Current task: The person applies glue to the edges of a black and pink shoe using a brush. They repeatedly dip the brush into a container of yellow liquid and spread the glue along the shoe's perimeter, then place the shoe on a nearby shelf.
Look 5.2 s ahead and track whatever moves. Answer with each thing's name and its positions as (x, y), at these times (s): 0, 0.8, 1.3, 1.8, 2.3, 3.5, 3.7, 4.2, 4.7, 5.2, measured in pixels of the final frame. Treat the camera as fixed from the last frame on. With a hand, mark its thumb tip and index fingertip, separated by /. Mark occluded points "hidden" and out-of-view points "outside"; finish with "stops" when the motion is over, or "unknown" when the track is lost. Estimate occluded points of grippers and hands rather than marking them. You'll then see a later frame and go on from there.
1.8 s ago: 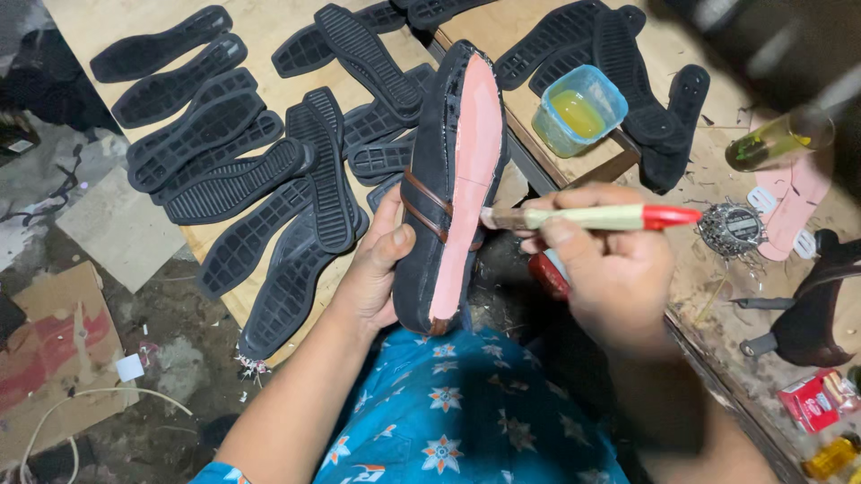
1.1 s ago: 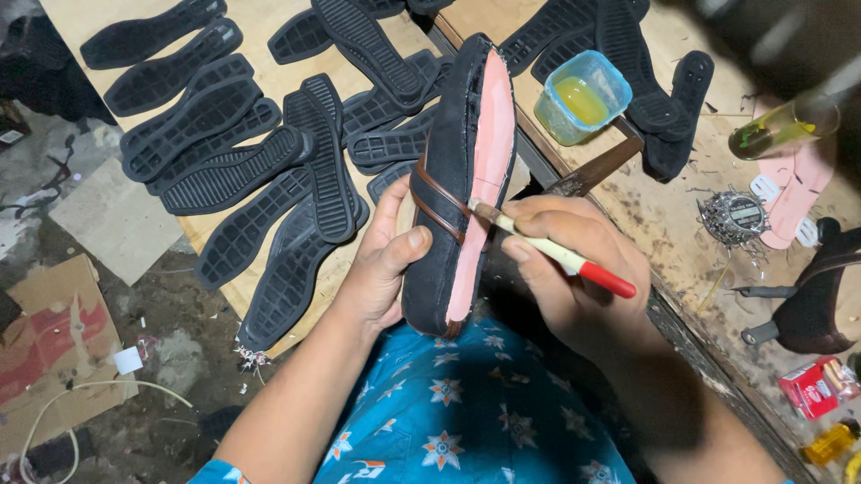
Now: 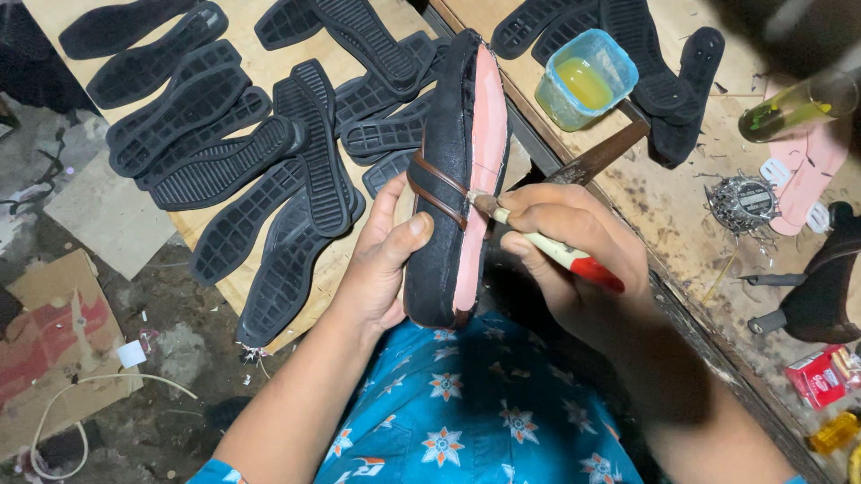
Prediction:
black shoe with pink underside and brown trim: (457, 180) (449, 176) (443, 168) (441, 169) (441, 178) (456, 175) (453, 172) (409, 180) (420, 188) (455, 174)
cream brush with red-tipped handle: (546, 243) (541, 257) (530, 268) (543, 269) (513, 278) (573, 256) (551, 258) (630, 60) (658, 67) (570, 193)
left hand: (424, 220)/(426, 168) (419, 212)/(422, 166) (426, 216)/(399, 165) (416, 213)/(406, 164) (414, 203)/(414, 173) (432, 219)/(422, 162) (427, 215)/(420, 164) (349, 224)/(421, 209) (372, 202)/(413, 181) (416, 202)/(427, 165)
right hand: (509, 244)/(524, 219) (502, 261)/(511, 235) (490, 275)/(504, 247) (515, 267)/(526, 252) (487, 283)/(490, 266) (522, 253)/(546, 229) (519, 247)/(533, 239) (619, 71)/(628, 71) (641, 77)/(641, 75) (553, 205)/(542, 187)

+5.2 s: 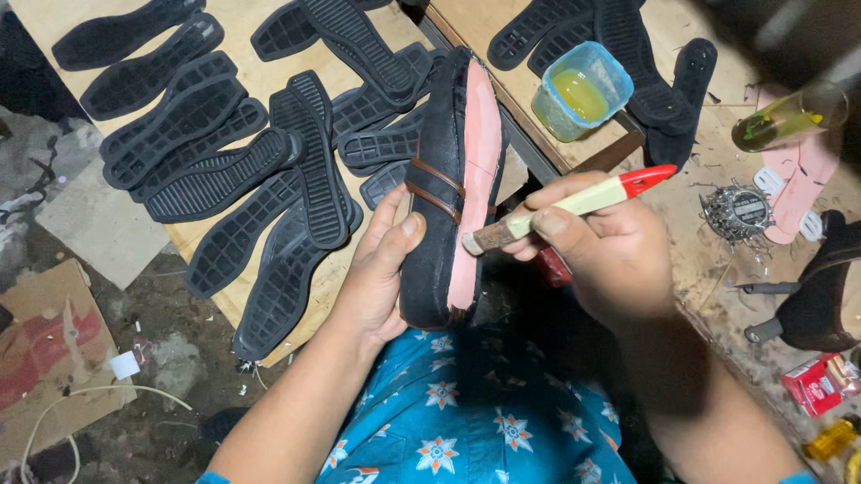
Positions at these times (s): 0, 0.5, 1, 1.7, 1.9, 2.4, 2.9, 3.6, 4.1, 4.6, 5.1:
black shoe with pink underside and brown trim: (453, 188) (446, 187) (443, 175) (436, 171) (435, 170) (441, 172) (434, 160) (427, 161) (430, 165) (426, 165) (450, 175)
cream brush with red-tipped handle: (569, 208) (544, 242) (545, 260) (531, 294) (530, 308) (562, 285) (516, 250) (498, 294) (495, 279) (491, 297) (522, 241)
left hand: (415, 217)/(425, 178) (417, 222)/(417, 175) (412, 220)/(409, 167) (411, 217)/(400, 166) (409, 214)/(398, 165) (391, 209)/(425, 156) (389, 189)/(420, 148) (393, 192)/(402, 151) (397, 195)/(404, 154) (395, 192)/(403, 156) (398, 199)/(435, 163)
right hand: (552, 221)/(541, 202) (508, 249)/(519, 224) (509, 260)/(519, 239) (495, 298)/(502, 274) (493, 310)/(496, 289) (514, 291)/(523, 268) (485, 254)/(487, 233) (465, 301)/(470, 274) (467, 279)/(472, 257) (463, 295)/(465, 274) (489, 246)/(490, 232)

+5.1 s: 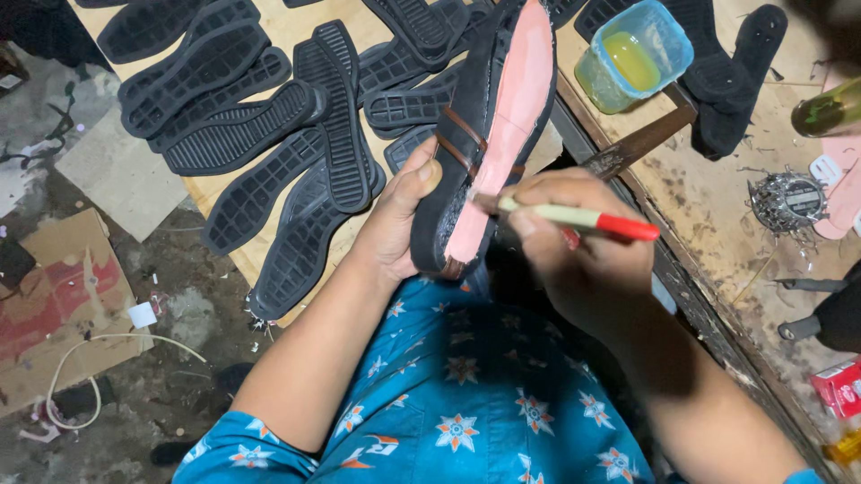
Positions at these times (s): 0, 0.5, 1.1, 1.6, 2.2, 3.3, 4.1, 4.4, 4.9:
black shoe with pink underside and brown trim: (487, 140) (447, 127) (423, 195) (389, 189) (390, 190) (438, 85) (463, 84) (466, 83) (467, 92)
cream brush with red-tipped handle: (564, 215) (702, 135) (703, 33) (706, 18) (748, 61) (515, 240) (543, 226) (538, 242) (523, 260)
left hand: (431, 162)/(470, 127) (391, 133)/(449, 139) (364, 193)/(415, 203) (307, 209)/(357, 206) (381, 265)/(324, 211) (434, 206)/(373, 144) (451, 199)/(410, 134) (455, 198)/(415, 129) (454, 206)/(420, 125)
right hand: (526, 218)/(529, 203) (663, 129)/(671, 114) (688, 45)/(698, 40) (687, 46)/(706, 33) (732, 42)/(718, 56) (468, 242)/(478, 216) (493, 221)/(510, 192) (488, 236)/(500, 208) (473, 250)/(490, 222)

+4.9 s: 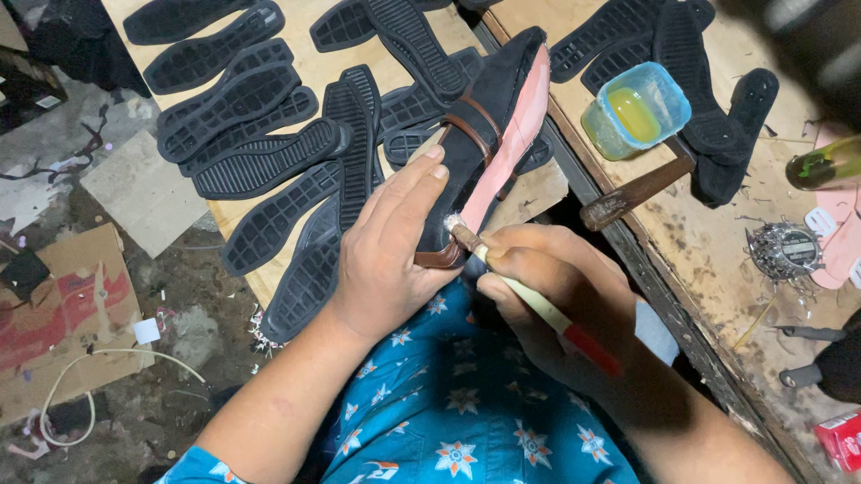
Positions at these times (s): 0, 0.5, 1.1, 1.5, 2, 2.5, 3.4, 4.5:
black shoe with pink underside and brown trim: (484, 141) (493, 152) (490, 155) (495, 173) (497, 176) (493, 191) (498, 212) (503, 238)
cream brush with red-tipped handle: (533, 297) (554, 279) (542, 301) (553, 300) (553, 298) (546, 302) (552, 304) (568, 302)
left hand: (467, 242)/(441, 169) (472, 244)/(453, 173) (465, 259)/(453, 173) (466, 257)/(457, 174) (472, 256)/(464, 179) (468, 263)/(460, 175) (476, 275)/(463, 185) (491, 291)/(478, 205)
right hand: (486, 285)/(503, 260) (508, 264)/(524, 243) (496, 290)/(509, 264) (508, 291)/(515, 261) (515, 286)/(519, 262) (508, 291)/(513, 270) (512, 295)/(518, 275) (523, 294)/(529, 280)

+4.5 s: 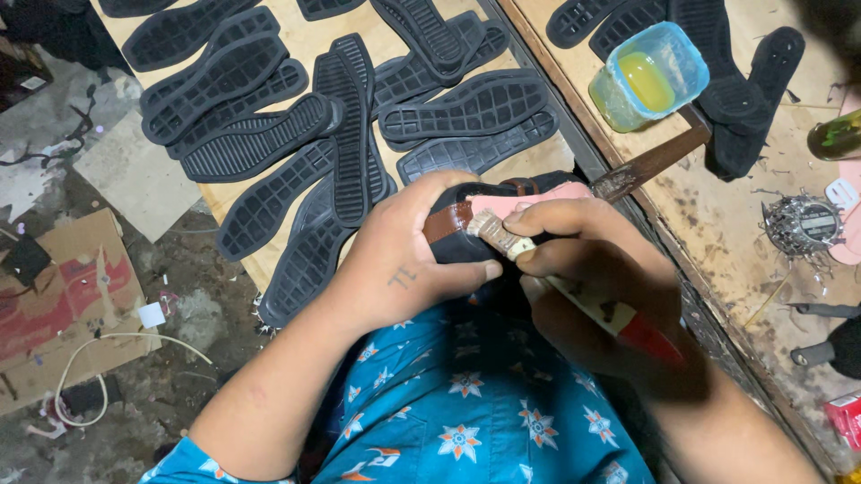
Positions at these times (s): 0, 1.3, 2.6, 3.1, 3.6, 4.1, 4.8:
black shoe with pink underside and brown trim: (504, 219) (491, 231) (397, 226) (380, 239) (442, 219) (459, 209) (454, 208)
cream brush with red-tipped handle: (574, 289) (571, 282) (738, 31) (724, 38) (737, 116) (624, 185) (627, 194)
left hand: (493, 276)/(478, 184) (488, 280)/(479, 195) (296, 158)/(347, 141) (335, 200)/(394, 198) (395, 207)/(436, 149) (438, 238)/(424, 137) (441, 257)/(414, 140)
right hand: (527, 280)/(533, 266) (520, 273)/(529, 259) (712, 53)/(715, 38) (705, 63)/(712, 57) (711, 115)/(694, 109) (584, 175)/(598, 155) (583, 191)/(599, 165)

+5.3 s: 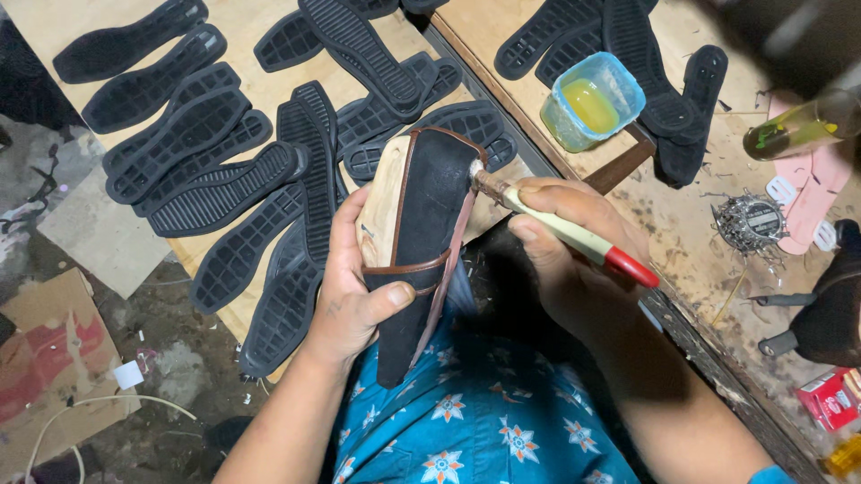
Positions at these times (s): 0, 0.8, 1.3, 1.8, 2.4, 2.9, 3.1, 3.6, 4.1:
cream brush with red-tipped handle: (564, 226) (554, 231) (535, 242) (539, 236) (521, 255) (507, 277) (529, 260) (518, 266) (521, 273)
left hand: (407, 290)/(380, 183) (402, 275)/(390, 189) (402, 274)/(387, 188) (404, 274)/(389, 190) (403, 265)/(385, 187) stops
right hand: (521, 221)/(535, 198) (518, 221)/(531, 202) (499, 237)/(515, 216) (507, 229)/(522, 209) (486, 252)/(501, 228) (472, 275)/(484, 250) (495, 255)/(507, 233) (487, 264)/(498, 241) (483, 278)/(489, 252)

